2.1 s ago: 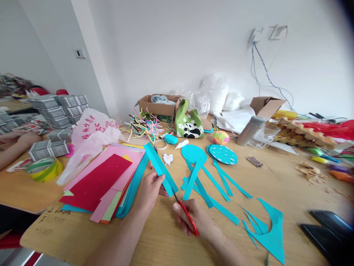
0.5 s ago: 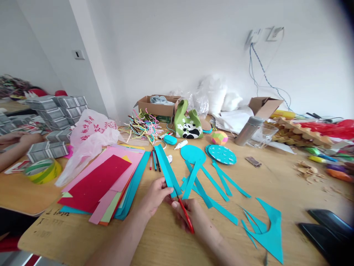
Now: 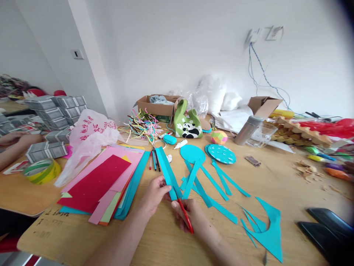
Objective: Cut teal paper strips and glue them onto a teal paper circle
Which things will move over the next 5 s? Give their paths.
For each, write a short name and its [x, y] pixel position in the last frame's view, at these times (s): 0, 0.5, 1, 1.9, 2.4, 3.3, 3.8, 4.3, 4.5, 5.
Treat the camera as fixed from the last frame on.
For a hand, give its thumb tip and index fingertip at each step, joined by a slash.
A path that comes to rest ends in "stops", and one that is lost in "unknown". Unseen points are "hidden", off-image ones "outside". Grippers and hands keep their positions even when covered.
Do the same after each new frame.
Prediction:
red-handled scissors: [184, 210] [184, 210] [183, 210] [183, 211] [183, 210] [184, 212] [184, 213] [185, 214] [185, 214] [186, 217]
long teal paper strip: [168, 173] [169, 174] [168, 176] [168, 177] [169, 178] [168, 181] [169, 182] [171, 184] [172, 185] [171, 188]
right hand: [169, 200]/[178, 215] [170, 200]/[179, 216] [169, 199]/[179, 217] [165, 213]/[179, 218] [165, 211]/[178, 218] [165, 212]/[179, 217] [166, 209]/[178, 217] [166, 210]/[178, 217] [166, 209]/[176, 216] [166, 207]/[177, 216]

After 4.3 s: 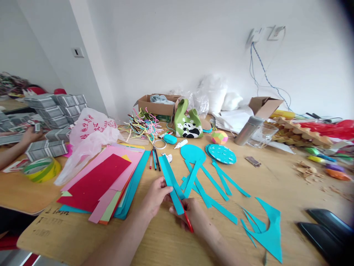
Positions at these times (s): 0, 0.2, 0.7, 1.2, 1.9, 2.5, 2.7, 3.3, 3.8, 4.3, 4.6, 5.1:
red-handled scissors: [185, 214] [185, 213] [186, 217] [189, 222] [190, 224] [191, 227] [191, 228] [188, 218] [187, 214] hidden hidden hidden
long teal paper strip: [171, 183] [172, 185] [171, 188] [173, 190] [174, 192] [174, 194] [174, 195] [176, 197] [176, 199] [176, 201] [177, 204] [179, 207]

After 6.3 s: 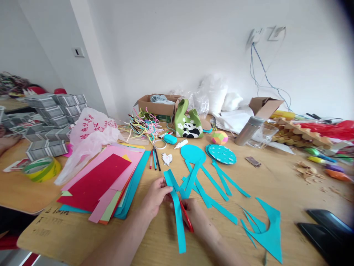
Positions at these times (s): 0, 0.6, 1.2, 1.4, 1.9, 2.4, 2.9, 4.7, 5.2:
long teal paper strip: [178, 209] [179, 213] [179, 214] [179, 215] [180, 216] [180, 215] [180, 215] [181, 221] [181, 222]
left hand: [176, 189]/[174, 185] [174, 185]/[173, 186] [176, 185]/[173, 190] [176, 187]/[174, 191] [174, 186]/[173, 189] [176, 187]/[174, 191] stops

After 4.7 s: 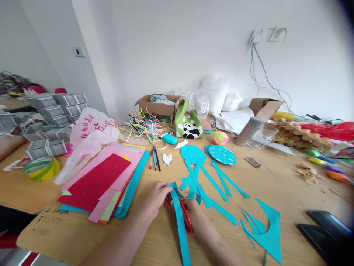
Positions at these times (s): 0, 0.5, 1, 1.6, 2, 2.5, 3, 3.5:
red-handled scissors: [185, 211] [184, 210] [184, 210] [184, 211] [202, 204] [194, 201] [207, 202] [200, 202]
long teal paper strip: [181, 222] [181, 222] [181, 224] [179, 223] [174, 222] [175, 224] [197, 215] [176, 187]
left hand: [174, 189]/[173, 192] [175, 190]/[175, 194] [176, 190]/[174, 194] [172, 185]/[168, 188] [173, 183]/[169, 186] [178, 193]/[173, 197] [187, 201]/[188, 203] [170, 175]/[170, 172]

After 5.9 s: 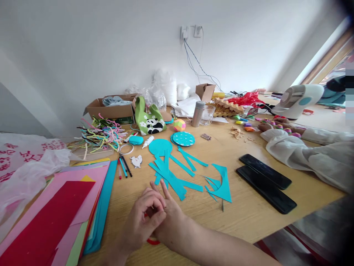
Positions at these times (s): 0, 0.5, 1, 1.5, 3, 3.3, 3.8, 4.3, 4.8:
bunch of teal paper strips: [171, 180] [171, 180] [172, 181] [184, 184] [194, 183] [194, 183] [194, 182] [191, 165] [168, 212]
large curved teal paper scrap: [223, 189] [226, 192] [236, 216] stops
short teal paper strip: [183, 166] [183, 166] [183, 166] [183, 166] [185, 155] [188, 153] [190, 154] stops
pair of thin teal paper strips: [189, 158] [189, 158] [189, 158] [189, 158] [200, 162] [191, 151] stops
left hand: [166, 210]/[165, 215] [161, 196]/[160, 203] [155, 189]/[155, 196] [155, 190]/[155, 198] [157, 192]/[156, 201] [158, 192]/[156, 201] [158, 193]/[156, 201] [158, 193]/[155, 200] [154, 189]/[154, 191]
right hand: [142, 224]/[138, 203] [212, 208]/[212, 191] [155, 174]/[162, 162] [182, 191]/[170, 184] [190, 159]/[190, 155] [192, 154]/[191, 150] [198, 184]/[192, 177] [197, 169]/[195, 170] [180, 212]/[174, 216]

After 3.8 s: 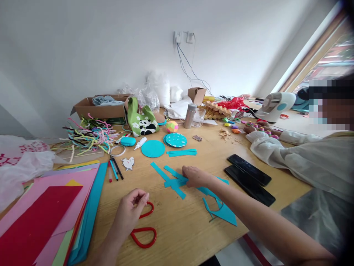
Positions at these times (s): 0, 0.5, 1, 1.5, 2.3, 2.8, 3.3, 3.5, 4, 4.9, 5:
bunch of teal paper strips: [185, 182] [182, 166] [159, 213] [158, 187] [174, 201] [164, 204] [160, 199] [153, 221] [202, 189] hidden hidden
left hand: [149, 195]/[147, 203] [149, 194]/[146, 202] [146, 190]/[146, 192] [145, 188]/[139, 178] [148, 193]/[151, 194] [154, 183]/[151, 185] [155, 187]/[157, 181] [150, 180]/[155, 176] [129, 183]/[133, 179] [109, 192]/[112, 182] [108, 192]/[111, 182]
right hand: [189, 184]/[183, 177] [188, 170]/[186, 171] [171, 212]/[165, 217] [156, 184]/[161, 181] [171, 180]/[172, 179] [168, 180]/[167, 181] [155, 190]/[156, 185] [146, 203]/[145, 199] [185, 175]/[189, 176] [145, 150]/[144, 148] [142, 145]/[138, 145]

